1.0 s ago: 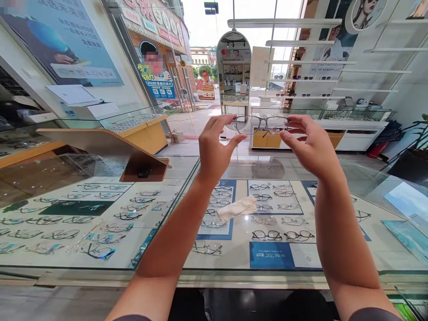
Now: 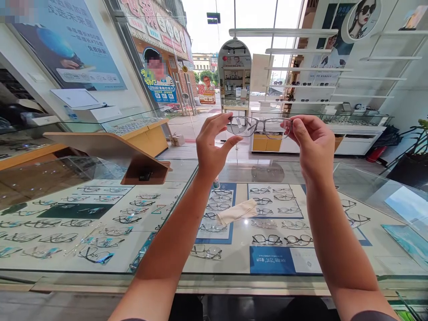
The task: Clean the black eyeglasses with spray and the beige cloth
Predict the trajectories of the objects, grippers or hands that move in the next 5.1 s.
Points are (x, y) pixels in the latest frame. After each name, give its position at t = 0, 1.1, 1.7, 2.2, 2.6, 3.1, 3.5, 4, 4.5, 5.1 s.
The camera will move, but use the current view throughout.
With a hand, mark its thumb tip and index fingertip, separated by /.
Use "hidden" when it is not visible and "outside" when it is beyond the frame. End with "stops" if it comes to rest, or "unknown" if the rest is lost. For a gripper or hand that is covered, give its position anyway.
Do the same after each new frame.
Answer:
thin gray-framed eyeglasses: (259, 127) (271, 155) (295, 190) (341, 194) (338, 203) (328, 202) (328, 202) hidden hidden hidden
black round eyeglasses: hidden hidden hidden hidden hidden hidden hidden (323, 188) (267, 170) (252, 185)
left hand: (243, 141)/(232, 114) (260, 161)/(261, 135) (283, 190)/(290, 165) (281, 183)/(286, 159) (274, 173)/(276, 159) (269, 170)/(272, 159) (267, 169)/(271, 159) (264, 167)/(267, 160) (258, 166)/(254, 168) (253, 187)/(248, 190)
right hand: (294, 120)/(291, 121) (274, 157)/(274, 160) (297, 192)/(296, 195) (336, 183)/(338, 187) (346, 193)/(348, 195) (337, 193)/(339, 195) (335, 188)/(339, 188) (324, 182)/(328, 181) (268, 167)/(268, 173) (254, 182)/(255, 186)

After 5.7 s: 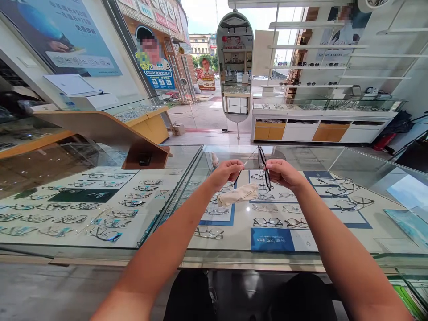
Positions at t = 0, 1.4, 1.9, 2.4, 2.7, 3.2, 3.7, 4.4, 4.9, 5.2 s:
black round eyeglasses: (263, 168) (260, 162) (278, 147) (278, 147) (274, 150) (261, 159) (250, 167) (256, 160) (257, 160) (260, 158)
small spray bottle: (215, 161) (215, 161) (215, 161) (214, 160) (217, 159) (229, 164) (236, 167) (240, 170) (243, 173) (227, 156)
left hand: (246, 168)/(241, 171) (250, 164)/(247, 168) (235, 158)/(235, 160) (221, 162)/(216, 157) (225, 159)/(222, 159) (226, 145)/(232, 169) (241, 155)/(239, 175) (247, 160)/(239, 181) (251, 165)/(239, 181) (236, 156)/(231, 162)
right hand: (265, 166)/(267, 171) (264, 160)/(260, 163) (281, 148)/(277, 150) (281, 148)/(280, 150) (277, 151)/(278, 154) (261, 159)/(264, 163) (250, 166)/(252, 170) (258, 160)/(259, 164) (259, 160)/(260, 163) (262, 158)/(263, 160)

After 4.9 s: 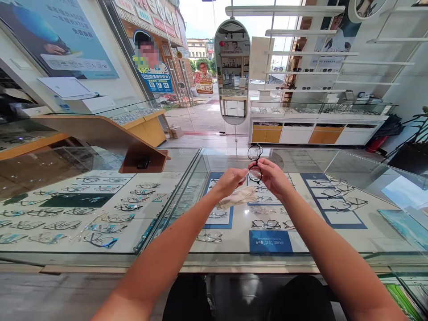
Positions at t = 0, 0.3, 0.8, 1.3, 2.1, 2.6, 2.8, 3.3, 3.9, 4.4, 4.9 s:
black round eyeglasses: (255, 163) (258, 161) (262, 159) (264, 158) (260, 160) (258, 161) (258, 163) (257, 164) (255, 167) (252, 170) (252, 171)
small spray bottle: (242, 176) (225, 160) (218, 163) stops
beige cloth: (239, 195) (239, 195) (239, 195) (239, 195) (244, 188) (247, 185) (245, 182) (243, 181) (241, 172) (240, 174) (240, 176)
left hand: (249, 168)/(237, 184) (234, 160)/(229, 165) (223, 167)/(221, 162) (230, 165)/(228, 160) (254, 174)/(251, 174) (252, 170)/(253, 168) (250, 167)/(251, 165) (249, 165)/(250, 165) (234, 157)/(237, 158) (241, 160)/(241, 160) (243, 160)/(241, 161)
right hand: (257, 163)/(258, 166) (260, 161)/(261, 164) (265, 159)/(266, 161) (266, 158)/(266, 161) (264, 160)/(264, 162) (262, 161)/(262, 164) (260, 162)/(260, 165) (258, 163)/(259, 167) (257, 165)/(258, 167) (253, 169)/(254, 172) (253, 171)/(253, 175)

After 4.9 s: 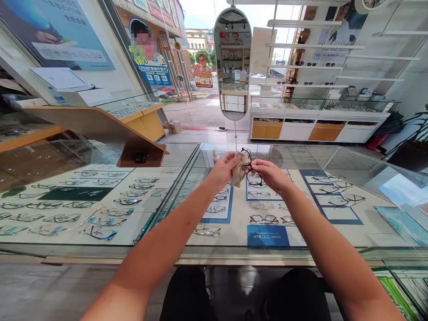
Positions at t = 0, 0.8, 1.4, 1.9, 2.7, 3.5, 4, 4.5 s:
left hand: (242, 155)/(240, 156) (244, 161)/(243, 158) (247, 161)/(246, 160) (251, 166)/(243, 160) (247, 161)/(243, 157) (247, 165)/(246, 156) (249, 162)/(245, 164) (240, 151)/(242, 158)

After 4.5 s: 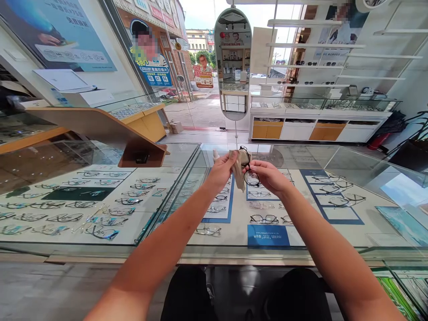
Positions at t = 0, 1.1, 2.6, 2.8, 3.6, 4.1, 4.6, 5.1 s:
black round eyeglasses: (248, 167) (259, 153) (255, 156) stops
beige cloth: (239, 169) (243, 176) (246, 181) stops
left hand: (239, 151)/(242, 158) (246, 158)/(250, 168) (257, 175)/(256, 167) (257, 173)/(255, 166) (262, 176)/(257, 168) (258, 169)/(250, 169) (251, 159)/(253, 166) (254, 168)/(254, 167)
right hand: (249, 166)/(249, 170) (261, 155)/(261, 157) (258, 157)/(255, 158) (258, 156)/(256, 158) (257, 157)/(256, 160) (252, 159)/(255, 162) (253, 159)/(254, 162) (256, 157)/(258, 160)

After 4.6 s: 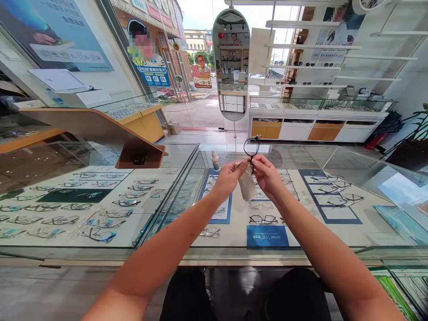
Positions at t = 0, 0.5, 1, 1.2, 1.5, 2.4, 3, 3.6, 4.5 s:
black round eyeglasses: (250, 158) (253, 158) (248, 160) (249, 159) (251, 158) (262, 151) (255, 156) (259, 154) (266, 171)
beige cloth: (247, 182) (246, 183) (243, 181) (245, 184) (246, 184) (245, 179) (244, 171) (253, 174) (232, 194)
left hand: (250, 160)/(252, 167) (253, 169)/(253, 168) (252, 166)/(250, 168) (255, 173)/(251, 168) (257, 179)/(254, 166) (249, 161)/(251, 168) (235, 157)/(236, 160) (253, 167)/(250, 172) (262, 181)/(251, 150)
right hand: (252, 160)/(253, 163) (255, 158)/(257, 161) (249, 162)/(249, 166) (250, 161)/(251, 165) (254, 158)/(253, 162) (265, 150)/(263, 154) (253, 158)/(254, 161) (257, 155)/(256, 160) (268, 165)/(269, 172)

